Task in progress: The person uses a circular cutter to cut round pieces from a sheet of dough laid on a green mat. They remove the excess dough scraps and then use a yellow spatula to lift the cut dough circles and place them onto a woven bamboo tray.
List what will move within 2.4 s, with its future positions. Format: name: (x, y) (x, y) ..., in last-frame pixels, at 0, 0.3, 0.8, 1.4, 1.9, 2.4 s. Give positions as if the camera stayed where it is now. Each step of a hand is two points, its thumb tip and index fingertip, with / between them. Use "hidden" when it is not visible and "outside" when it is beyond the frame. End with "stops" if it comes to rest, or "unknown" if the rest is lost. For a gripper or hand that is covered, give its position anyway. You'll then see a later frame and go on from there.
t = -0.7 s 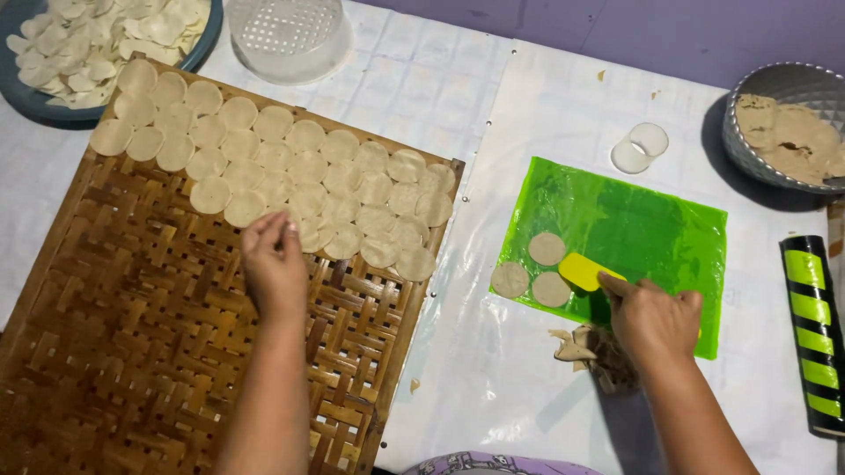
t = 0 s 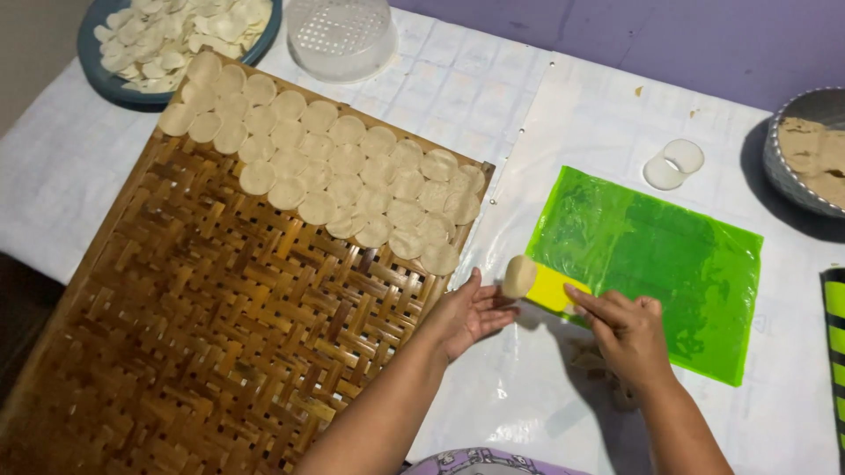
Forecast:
yellow spatula: (552, 289) (501, 314) (504, 322) (502, 318) (625, 303) (598, 312)
round dough piece: (519, 276) (460, 286) (259, 178) (235, 165) (222, 167) (222, 167)
left hand: (476, 271)/(503, 288) (453, 278)/(455, 274) (249, 187)/(242, 181) (230, 162)/(212, 151) (373, 243)/(362, 219) (476, 326)/(479, 303)
right hand: (584, 315)/(570, 290) (537, 342)/(517, 311) (540, 353)/(523, 321) (538, 350)/(521, 317) (655, 334)/(649, 313) (628, 338)/(620, 319)

